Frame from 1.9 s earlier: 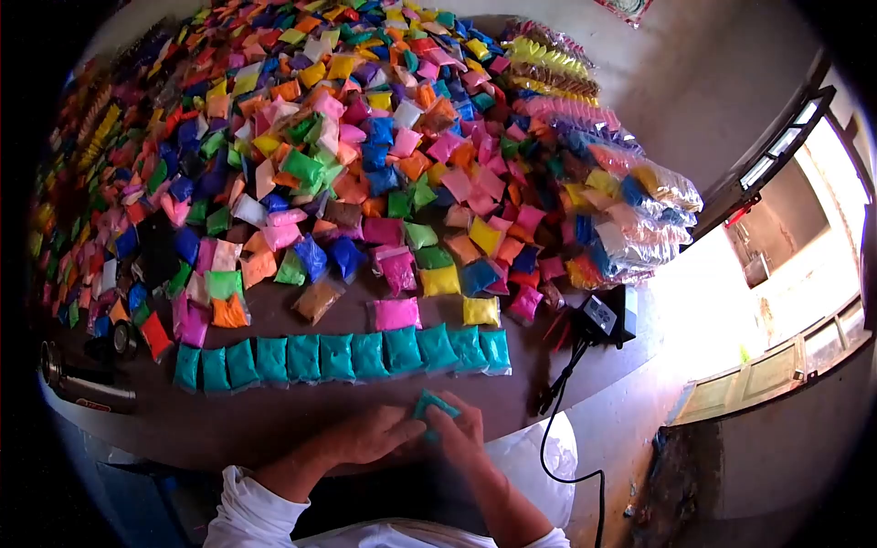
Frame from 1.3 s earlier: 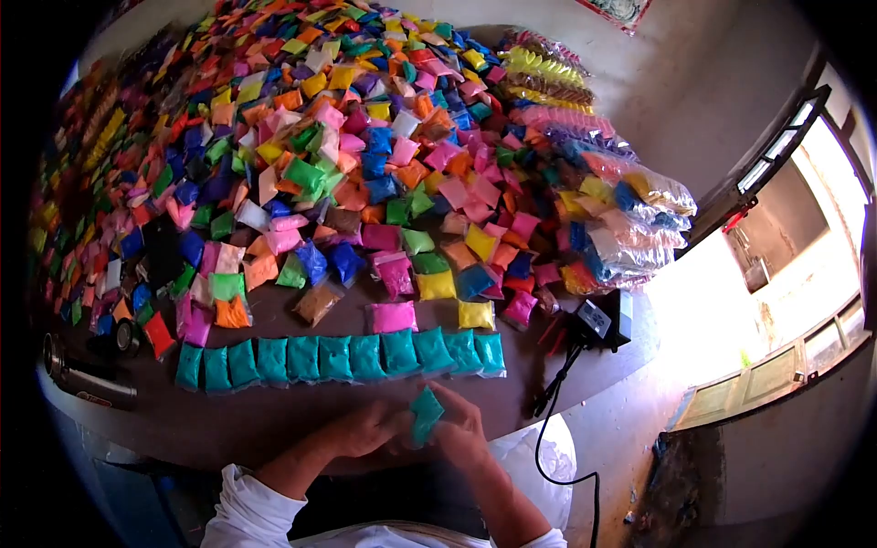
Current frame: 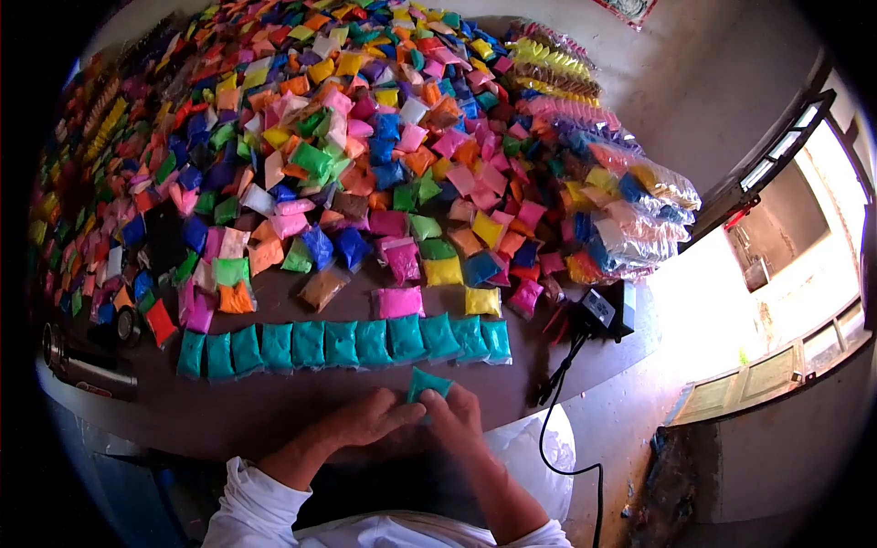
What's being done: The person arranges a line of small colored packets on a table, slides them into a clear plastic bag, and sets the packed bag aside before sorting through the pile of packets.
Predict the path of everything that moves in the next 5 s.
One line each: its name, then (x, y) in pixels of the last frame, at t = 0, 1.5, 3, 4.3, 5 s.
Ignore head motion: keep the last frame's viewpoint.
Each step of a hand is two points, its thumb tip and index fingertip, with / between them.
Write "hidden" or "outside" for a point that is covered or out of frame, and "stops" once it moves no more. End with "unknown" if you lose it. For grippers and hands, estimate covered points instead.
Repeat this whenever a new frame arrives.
teal packet: (428, 389) (429, 394) (428, 399) (412, 379) (417, 387)
left hand: (419, 411)/(417, 412) (421, 406)/(412, 422) (416, 405)/(414, 420) (399, 377)/(406, 402) (405, 392)/(407, 411)
right hand: (425, 393)/(417, 391) (448, 385)/(432, 390) (475, 493)/(467, 491) (615, 309)/(631, 314) (664, 340)/(656, 347)

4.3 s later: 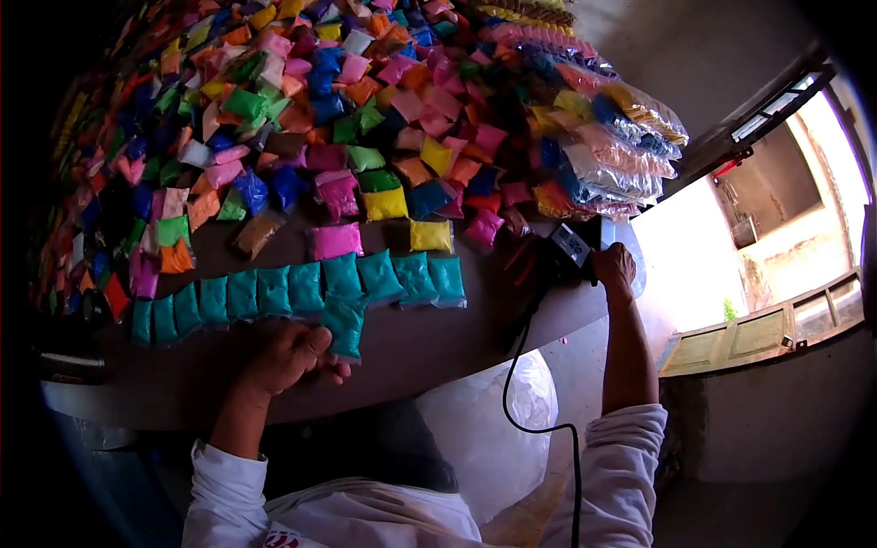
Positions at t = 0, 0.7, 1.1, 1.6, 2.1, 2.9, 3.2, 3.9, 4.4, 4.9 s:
teal packet: (343, 327) (351, 336) (355, 339) (353, 367) (343, 376) (336, 359) (322, 352) (350, 362) (351, 362) (360, 365)
left hand: (324, 325)/(341, 354) (335, 343)/(344, 365) (339, 346)/(346, 365) (347, 386)/(344, 392) (345, 400)/(346, 381) (314, 375)/(325, 375) (297, 376)/(291, 365) (332, 370)/(336, 372) (334, 379)/(332, 373) (338, 370)/(338, 377)
right hand: (591, 248)/(610, 254) (648, 285)/(639, 293) (577, 418)/(568, 426) (385, 429)/(398, 415) (342, 375)/(347, 379) (349, 369)/(348, 372) (360, 366)/(358, 367) (372, 366)/(373, 366) (372, 369)/(367, 367) (368, 374)/(378, 369)

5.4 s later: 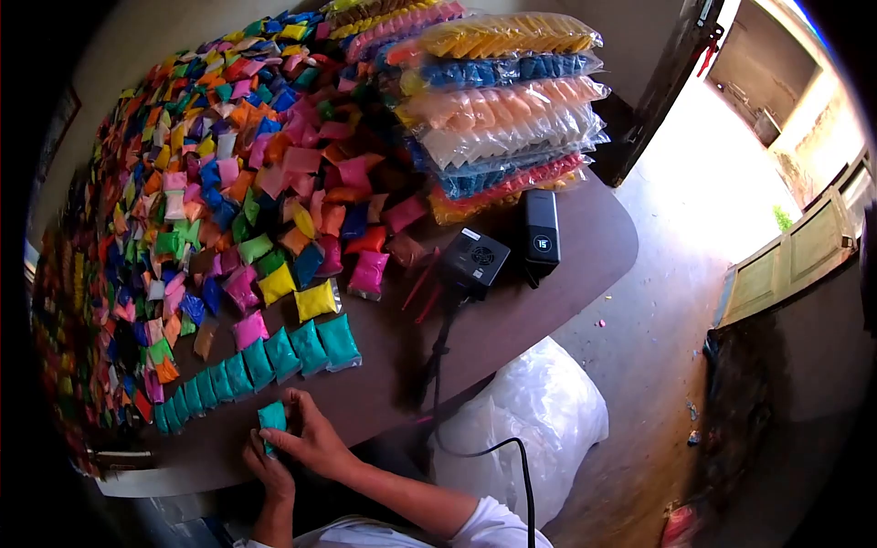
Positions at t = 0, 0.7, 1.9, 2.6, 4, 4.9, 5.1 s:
teal packet: (271, 421) (275, 426) (265, 436) (260, 445) (366, 325) stops
left hand: (258, 435)/(254, 428) (258, 436)/(261, 431) (256, 450)/(268, 448) (258, 455)/(269, 456) (274, 457)/(274, 460) (276, 463)/(273, 468) (280, 466)/(277, 467)
right hand: (268, 427)/(280, 402) (265, 431)/(274, 422) (258, 430)/(261, 430) (256, 428)/(256, 429) (366, 329)/(375, 304) (286, 360)/(290, 348) (283, 360)/(288, 351)

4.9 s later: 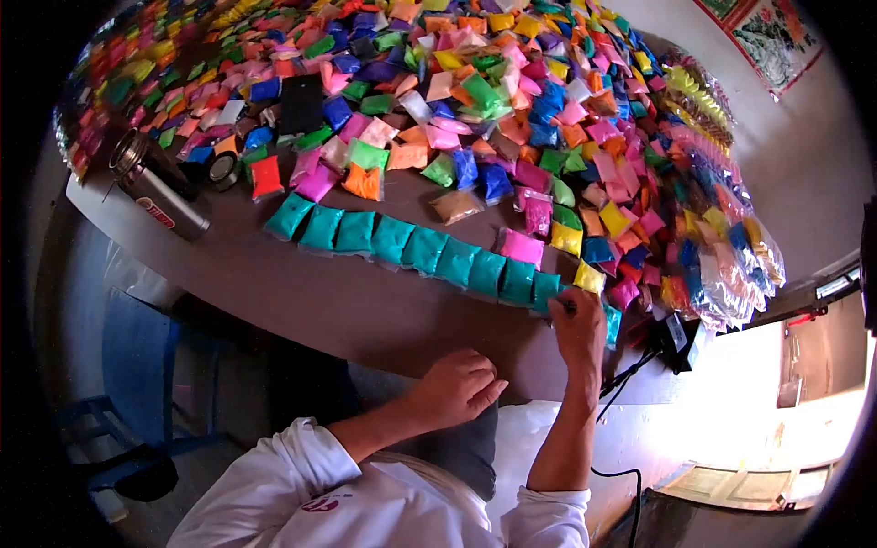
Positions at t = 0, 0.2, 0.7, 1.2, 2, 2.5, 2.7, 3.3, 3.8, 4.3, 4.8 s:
left hand: (502, 385)/(488, 386) (499, 388)/(487, 387) (497, 391)/(485, 390) (497, 402)/(490, 391) (493, 398)/(496, 387) (486, 415)/(467, 413) (486, 422)/(467, 419) (453, 444)/(445, 437) (428, 423)/(412, 428) (420, 410)/(410, 423) (408, 404)/(401, 416)
right hand: (556, 304)/(566, 299) (555, 303)/(563, 300) (493, 276)/(507, 268) (426, 250)/(432, 228) (413, 314)/(417, 288) (500, 494)/(498, 498) (520, 505)/(516, 511) (517, 501)/(527, 495) (510, 490)/(493, 484) (534, 457)/(533, 451) (545, 466)/(546, 460)

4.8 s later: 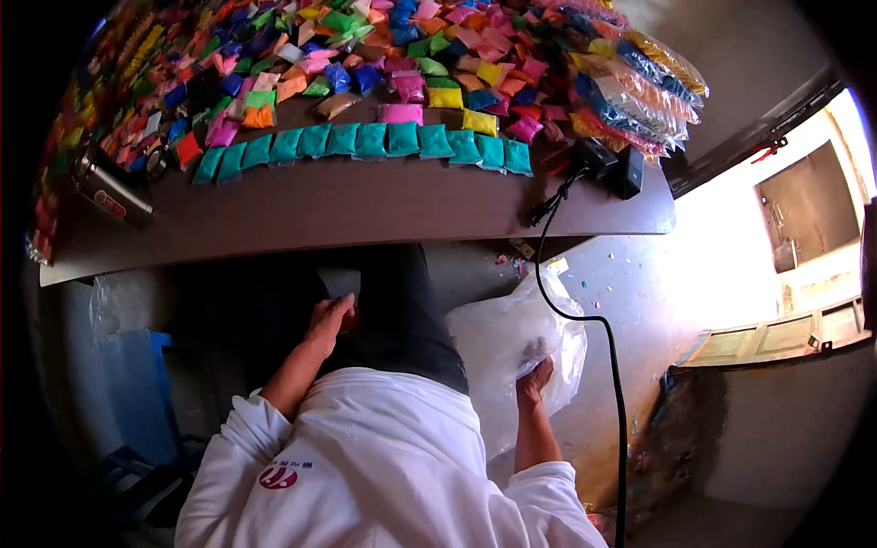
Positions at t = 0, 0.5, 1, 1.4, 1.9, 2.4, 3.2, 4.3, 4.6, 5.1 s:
clear plastic bag: hidden (560, 349) (534, 366) (415, 330) (379, 319) (373, 309) (344, 283) (400, 333) stops
left hand: (349, 297)/(349, 314) (349, 296)/(347, 313) (347, 296)/(347, 313) (336, 301)/(342, 329) (327, 320)/(354, 312) (312, 314)/(329, 316) (264, 294)/(283, 317) (320, 331)/(331, 318) (328, 342)/(330, 331) (325, 342)/(335, 331)
right hand: (534, 346)/(533, 340) (545, 359)/(542, 361) (544, 374)/(550, 385) (432, 354)/(440, 346) (407, 344)/(405, 316) (478, 287)/(486, 262) (471, 293)/(429, 271) (341, 365)/(322, 327) (345, 367)/(333, 335) (332, 390)/(335, 360)

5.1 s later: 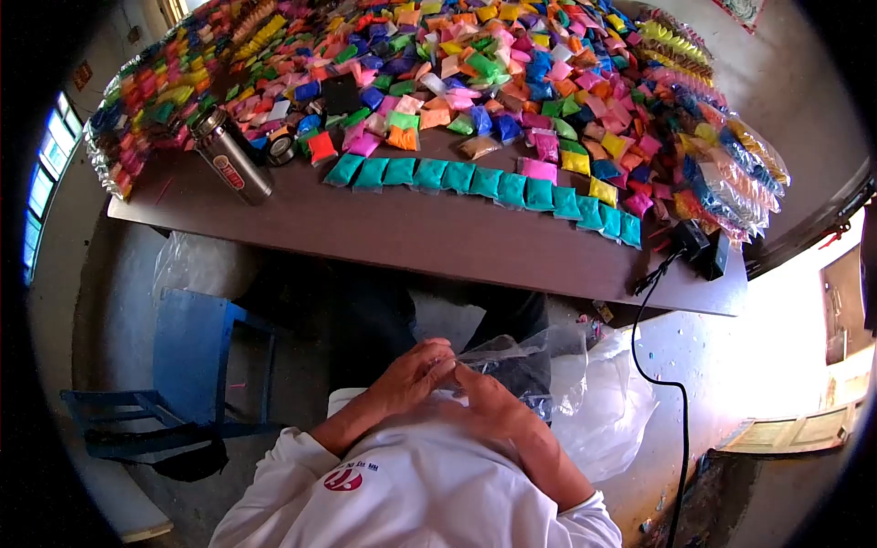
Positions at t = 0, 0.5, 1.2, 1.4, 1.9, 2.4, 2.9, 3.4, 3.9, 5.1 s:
clear plastic bag: (518, 370) (527, 366) (500, 358) (501, 352) (515, 332) (504, 283) (511, 241) (521, 239) (513, 241) (525, 238)
left hand: (445, 363)/(451, 355) (453, 356)/(457, 349) (431, 330)/(443, 337) (432, 329)/(443, 342) (420, 304)/(432, 306) (412, 243)/(419, 244) (429, 214)/(434, 231) (444, 232)/(441, 234) stops
right hand: (443, 407)/(449, 381) (438, 408)/(437, 373) (496, 417)/(502, 392) (515, 402)/(523, 392) (511, 385)/(514, 378) (558, 317)/(558, 307) (494, 294)/(504, 273) (452, 259)/(455, 248) (516, 277)/(517, 258) (463, 271)/(455, 255)

